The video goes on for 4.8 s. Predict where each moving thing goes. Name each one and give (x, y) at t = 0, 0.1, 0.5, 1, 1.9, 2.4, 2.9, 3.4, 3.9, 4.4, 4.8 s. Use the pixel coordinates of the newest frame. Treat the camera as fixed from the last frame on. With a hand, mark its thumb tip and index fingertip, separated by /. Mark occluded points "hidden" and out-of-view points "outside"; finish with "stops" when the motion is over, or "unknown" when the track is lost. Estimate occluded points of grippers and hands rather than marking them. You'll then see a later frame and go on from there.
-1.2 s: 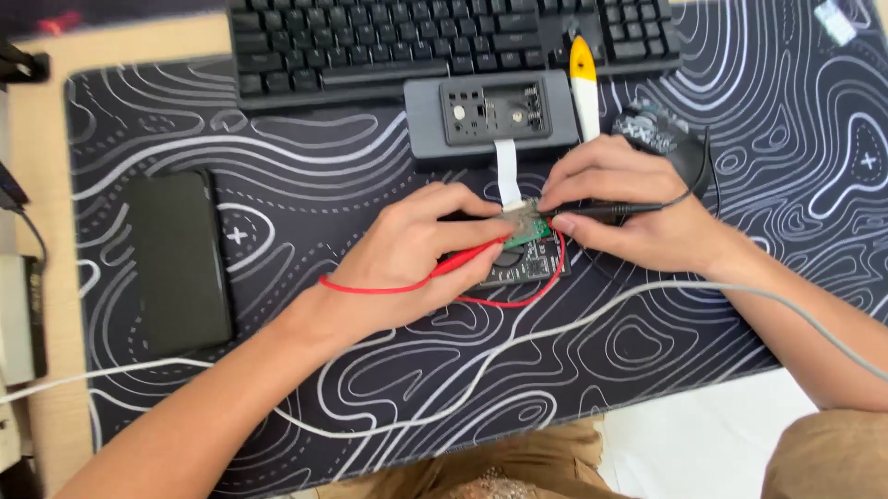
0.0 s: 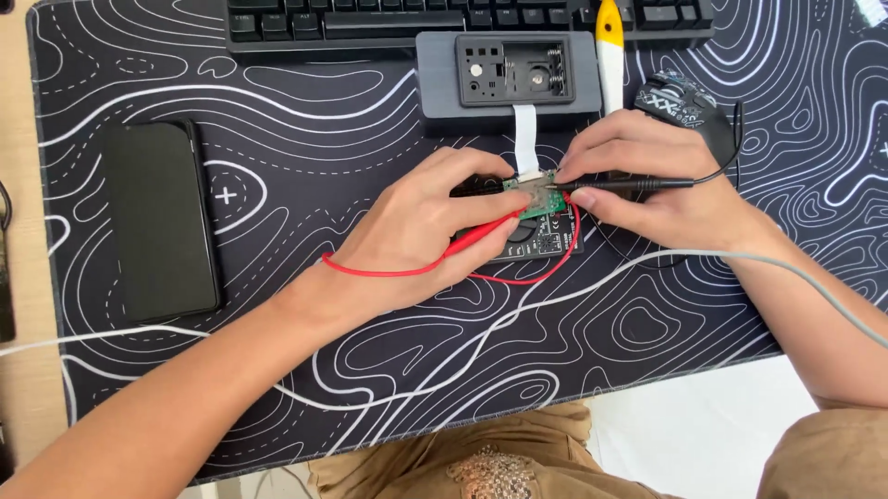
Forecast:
black multimeter probe: (617, 183) (618, 181) (622, 186) (619, 189) (637, 173) (737, 67) (735, 65) (735, 65) stops
right hand: (575, 193)/(560, 176) (575, 189)/(561, 174) (576, 190)/(566, 177) (571, 197)/(556, 179) (588, 181)/(577, 165) (681, 88)/(686, 43) (687, 73)/(680, 49) (687, 72)/(679, 53) (686, 70)/(677, 54) (684, 78)/(672, 60) (681, 78)/(676, 57)

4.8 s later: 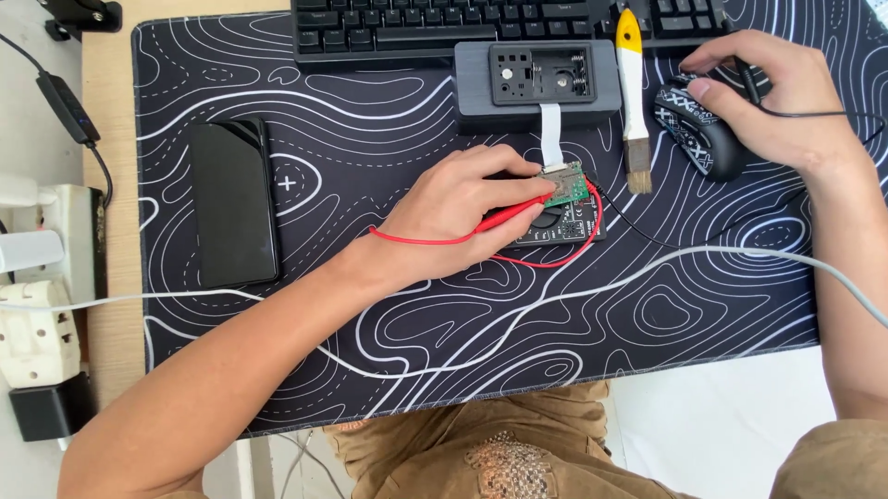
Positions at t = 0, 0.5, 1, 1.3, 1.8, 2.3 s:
black multimeter probe: (746, 76) (727, 83) (704, 90) (702, 79) (694, 89) (668, 149)
black patterned computer mouse: (699, 130) (691, 125) (692, 120) (691, 112) (689, 114) (685, 102)
right hand: (696, 83)/(691, 64) (706, 76)/(703, 45) (670, 88)/(666, 72) (672, 76)/(668, 59) (666, 85)/(660, 78) (630, 141)/(618, 124)

